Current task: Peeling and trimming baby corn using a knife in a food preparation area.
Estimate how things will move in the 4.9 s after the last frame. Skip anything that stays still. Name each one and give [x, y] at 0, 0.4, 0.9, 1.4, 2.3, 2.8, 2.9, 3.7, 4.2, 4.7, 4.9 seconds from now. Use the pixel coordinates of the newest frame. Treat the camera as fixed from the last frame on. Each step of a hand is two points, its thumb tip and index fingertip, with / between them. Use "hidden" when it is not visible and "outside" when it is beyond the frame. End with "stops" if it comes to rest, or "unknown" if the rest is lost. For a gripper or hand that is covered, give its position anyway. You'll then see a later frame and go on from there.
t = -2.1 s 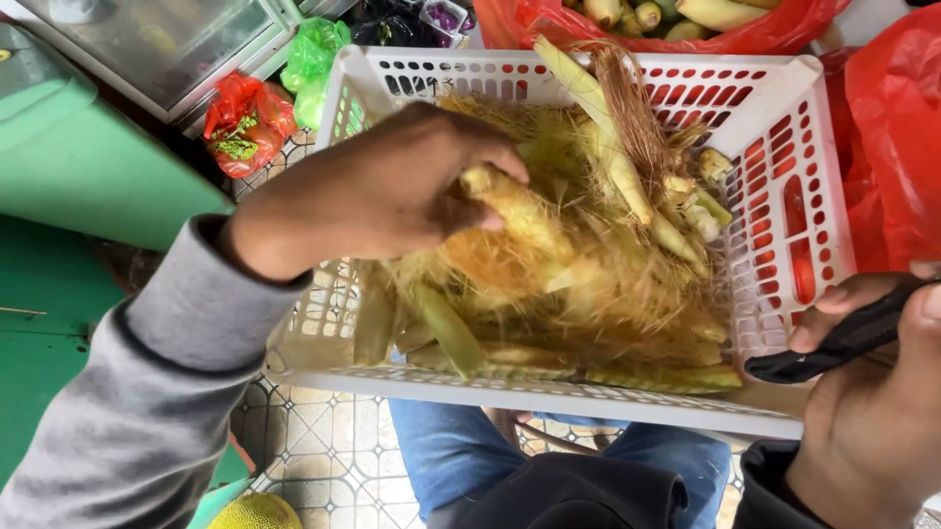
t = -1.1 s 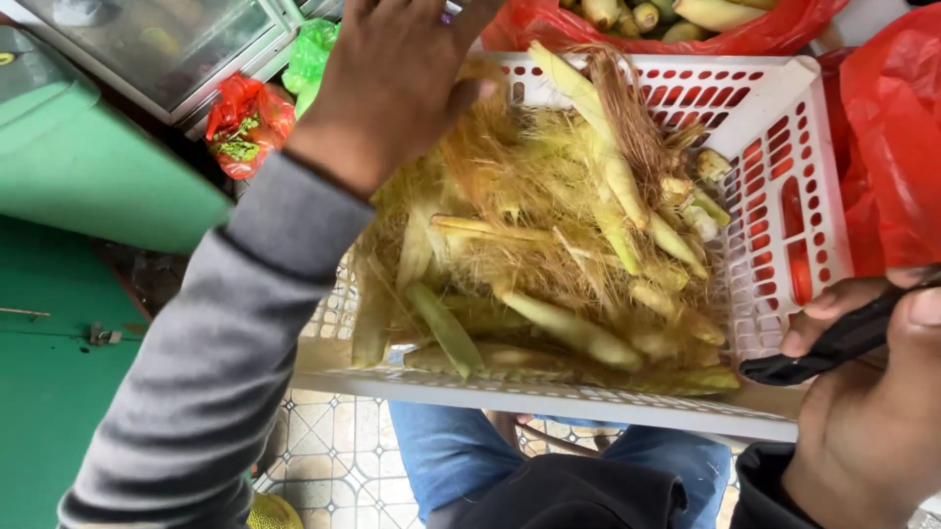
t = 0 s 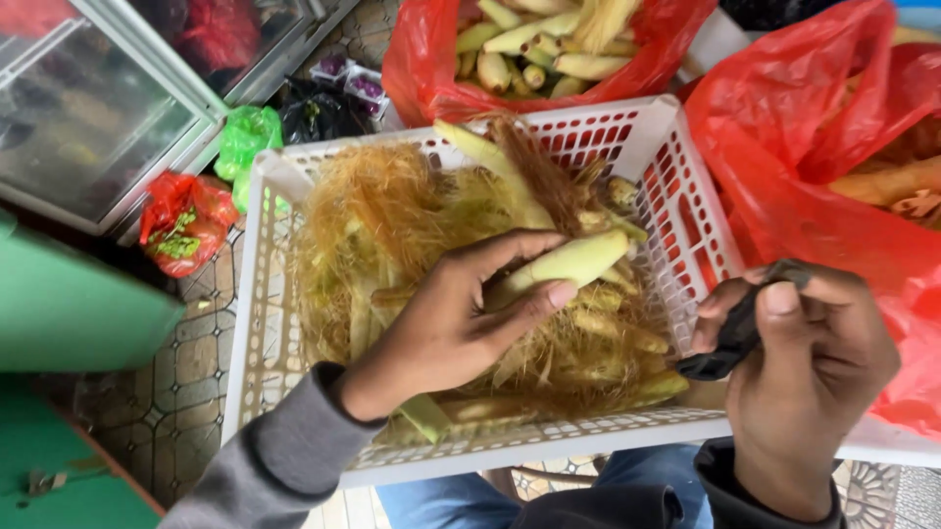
black utility knife: [740, 326] [705, 309] [678, 340] [667, 340] [645, 343] stops
ear of baby corn: [559, 269] [549, 266] [554, 287] [559, 288] [580, 294] [585, 298] stops
left hand: [561, 299]/[576, 249] [564, 293]/[566, 249] [569, 313]/[564, 264] [566, 315]/[559, 260] [578, 332]/[562, 265] [571, 331]/[569, 259] [568, 335]/[567, 257] [582, 335]/[567, 276] [579, 337]/[560, 279] [586, 339]/[576, 269] [588, 337]/[584, 270]
right hand: [774, 289]/[769, 288] [704, 326]/[697, 275] [659, 349]/[664, 320] [638, 338]/[639, 315] [623, 344]/[631, 322] [629, 344]/[640, 324] [630, 345]/[642, 328] [637, 345]/[652, 330] [640, 344]/[655, 328] [643, 347]/[659, 331] [642, 350]/[660, 334]

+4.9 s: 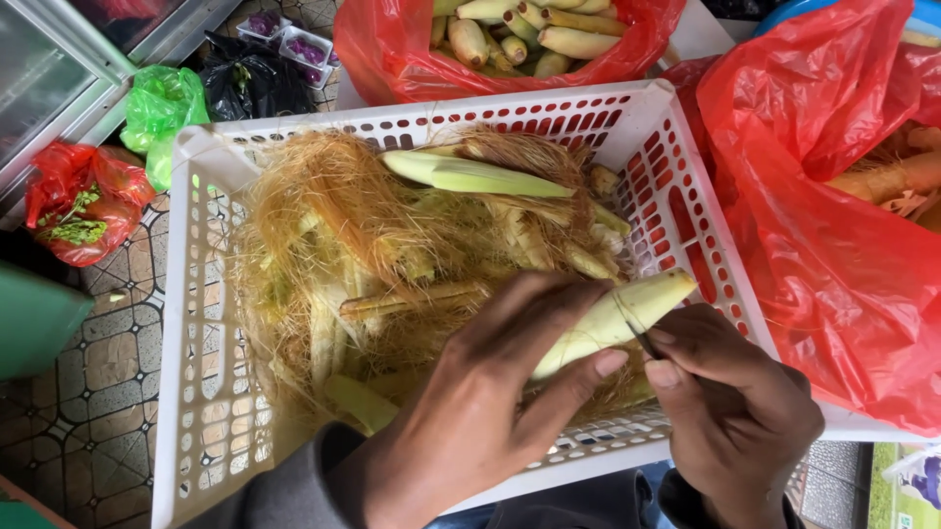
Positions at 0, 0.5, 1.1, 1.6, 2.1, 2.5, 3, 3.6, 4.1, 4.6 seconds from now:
black utility knife: [659, 353] [667, 352] [664, 350] [666, 350] [622, 314] [583, 289] [567, 290] [546, 281] [687, 331] [685, 338]
ear of baby corn: [607, 323] [603, 312] [601, 313] [562, 339] [527, 266] [518, 265] [500, 251] [350, 176] [577, 311] [583, 317]
left hand: [618, 370]/[610, 290] [616, 372]/[602, 277] [600, 348]/[614, 322] [565, 311]/[612, 344] [528, 293]/[565, 222] [525, 298]/[556, 221] [515, 291]/[534, 214] [353, 246]/[401, 130] [567, 345]/[586, 276] [568, 350]/[561, 304]
right hand: [652, 366]/[670, 349] [657, 358]/[674, 340] [645, 350]/[656, 333] [644, 347]/[650, 333] [628, 338]/[644, 299] [592, 315]/[599, 293] [576, 313]/[581, 288] [545, 302]/[533, 281] [629, 289]/[639, 262] [631, 317]/[635, 278]

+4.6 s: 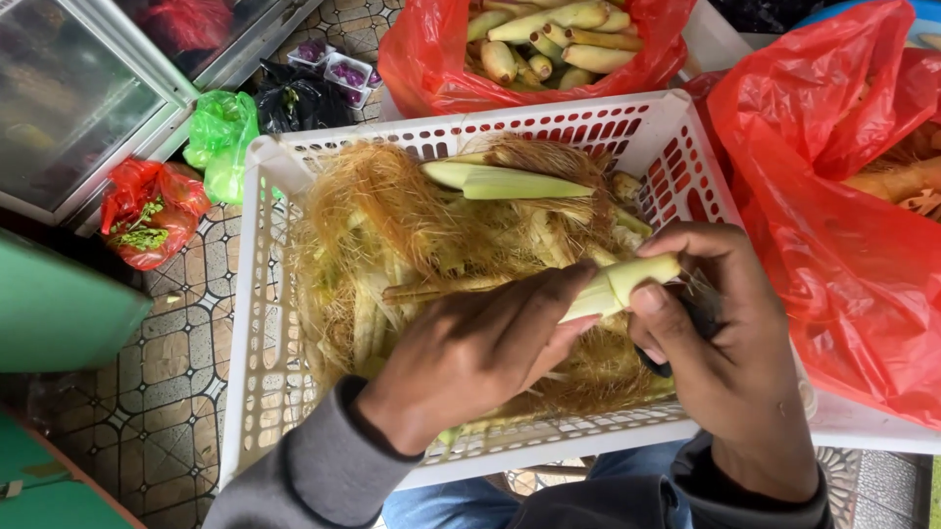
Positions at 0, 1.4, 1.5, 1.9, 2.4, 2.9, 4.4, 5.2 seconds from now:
black utility knife: [694, 312] [685, 307] [683, 308] [697, 320] [747, 291] [782, 290] [797, 292] [781, 303]
ear of baby corn: [600, 292] [589, 308] [584, 313] [592, 319] [647, 274] [680, 277] [715, 263] [697, 285]
pale green corn husk: hidden hidden hidden [526, 279] [522, 299] stops
left hand: [586, 321]/[580, 277] [569, 319]/[566, 297] [566, 322]/[560, 307] [572, 306]/[572, 295] [584, 326]/[573, 195] [622, 356]/[630, 348] [584, 329]/[572, 339] [552, 320]/[570, 328]
right hand: [644, 292]/[649, 259] [611, 312]/[624, 268] [610, 315]/[618, 277] [648, 319]/[644, 253] [723, 269]/[724, 221] [753, 268]/[747, 203] [798, 253]/[796, 208] [777, 261]/[756, 222]

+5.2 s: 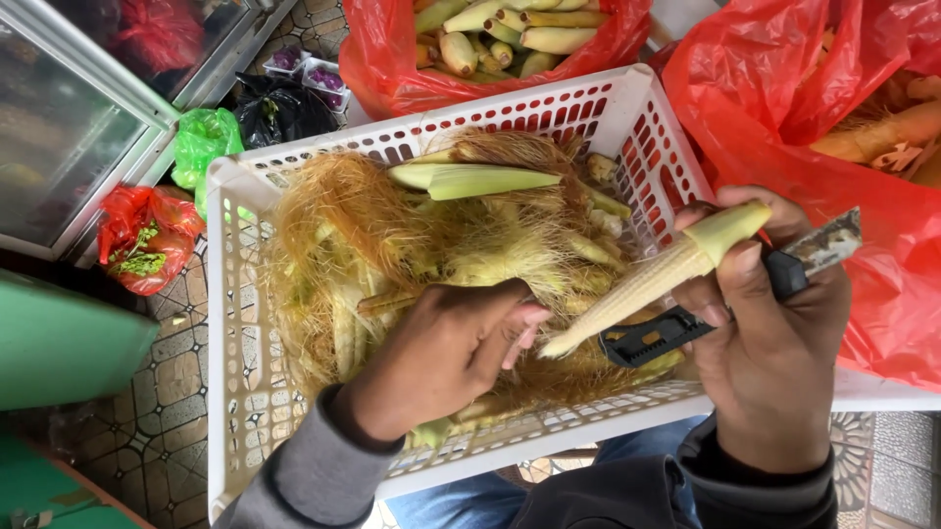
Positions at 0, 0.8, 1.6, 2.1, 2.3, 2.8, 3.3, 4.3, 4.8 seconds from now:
black utility knife: [743, 289] [745, 288] [717, 297] [663, 317] [652, 333] [637, 334] [644, 337] [641, 335] [637, 356]
ear of baby corn: [659, 278] [661, 250] [586, 251] [532, 270] [517, 283] [508, 281] [522, 283] [530, 280] [548, 299]
left hand: [521, 323]/[541, 329] [572, 315]/[577, 307] [482, 252]/[503, 252] [448, 248]/[475, 249] [447, 263]/[467, 275] [441, 254]/[451, 240] [428, 242]/[455, 248] [497, 262]/[487, 249] [446, 256]/[474, 213]
right hand: [734, 248]/[713, 207] [737, 236]/[735, 204] [656, 283]/[675, 249] [587, 332]/[585, 282] [576, 345]/[572, 299] [562, 338]/[561, 297] [599, 318]/[552, 287] [598, 330]/[580, 302] [627, 319]/[592, 305]

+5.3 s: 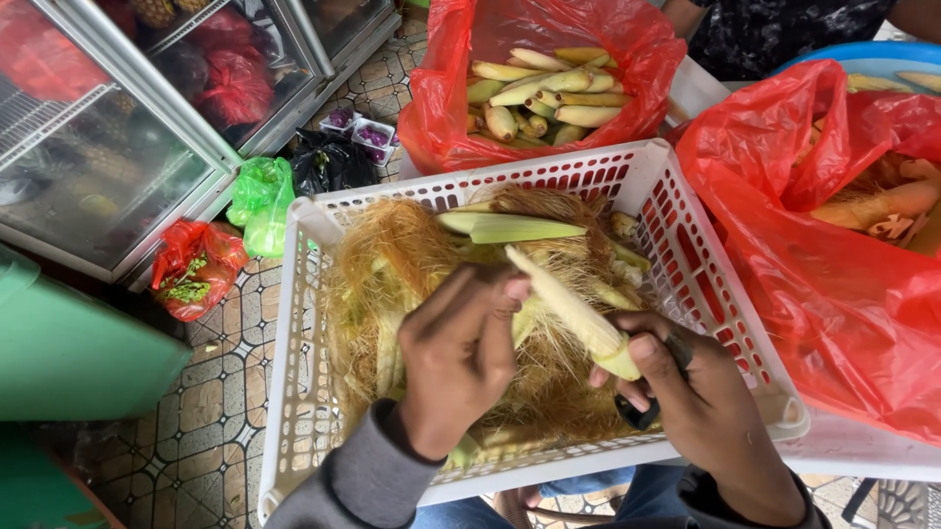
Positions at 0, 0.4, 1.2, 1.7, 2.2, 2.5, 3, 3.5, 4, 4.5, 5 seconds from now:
black utility knife: [654, 385] [653, 385] [651, 386] [656, 379] [665, 368] [665, 373] [665, 375] [662, 370] [660, 377] [654, 377] [677, 366]
ear of baby corn: [573, 313] [573, 314] [571, 310] [575, 297] [599, 282] [596, 286] [598, 286] [589, 289] [589, 293] [575, 300] [576, 294]
left hand: [497, 291]/[527, 289] [523, 276]/[520, 251] [504, 269]/[518, 273] [525, 285]/[537, 297] [580, 325]/[575, 331] [561, 315]/[579, 323] [547, 311]/[561, 320] [543, 299]/[543, 322] [534, 299]/[552, 309] [545, 297]/[543, 288] [608, 340]/[607, 292]
right hand: [637, 347]/[606, 335] [635, 345]/[605, 338] [628, 344]/[598, 337] [618, 351]/[597, 327] [629, 339]/[619, 317] [627, 345]/[619, 328] [628, 345]/[619, 331] [620, 354]/[618, 327] [625, 350]/[614, 332] [617, 354]/[605, 332] [609, 356]/[630, 310]

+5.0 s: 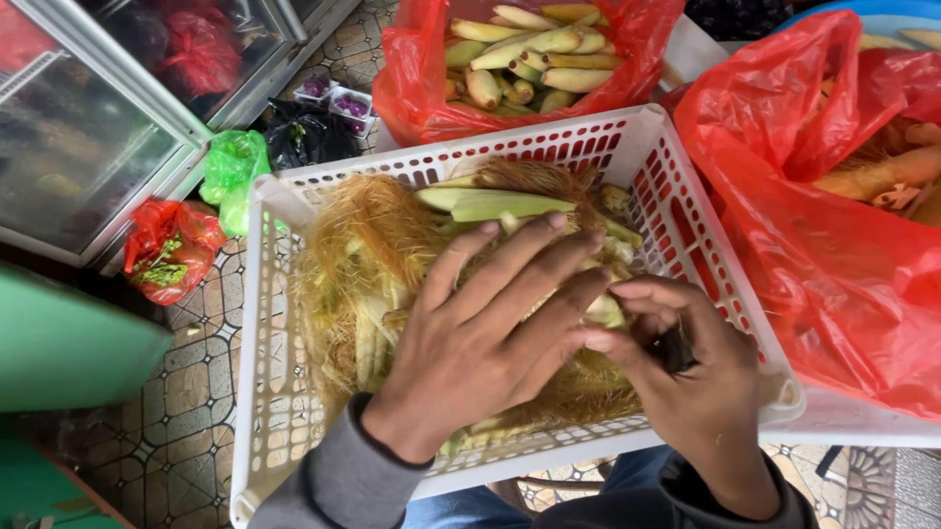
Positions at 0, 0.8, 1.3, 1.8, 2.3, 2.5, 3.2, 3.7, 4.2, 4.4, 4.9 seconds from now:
black utility knife: [673, 350] [663, 352] [634, 311] [636, 313] [632, 311] [635, 307] [631, 315] [625, 319] [696, 338] [703, 351] [750, 344]
ear of baby corn: [566, 275] [566, 280] [574, 283] [589, 291] [586, 289] [584, 280] [589, 283] [584, 286] [597, 297] [643, 315] [704, 289]
left hand: [601, 326]/[601, 273] [547, 296]/[560, 266] [576, 307]/[577, 261] [587, 327]/[581, 273] [588, 319]/[595, 283] [575, 315]/[598, 278] [592, 317]/[598, 280] [594, 321]/[583, 285] [578, 320]/[592, 275] [574, 344]/[596, 314] [630, 360]/[634, 288]
right hand: [601, 340]/[624, 291] [661, 317]/[710, 300] [618, 310]/[627, 296] [630, 307]/[640, 305] [634, 300]/[638, 302] [634, 305]/[642, 299] [620, 313]/[634, 305] [619, 316]/[631, 309] [651, 319]/[675, 264] [695, 320]/[692, 290] [798, 294]/[773, 271]

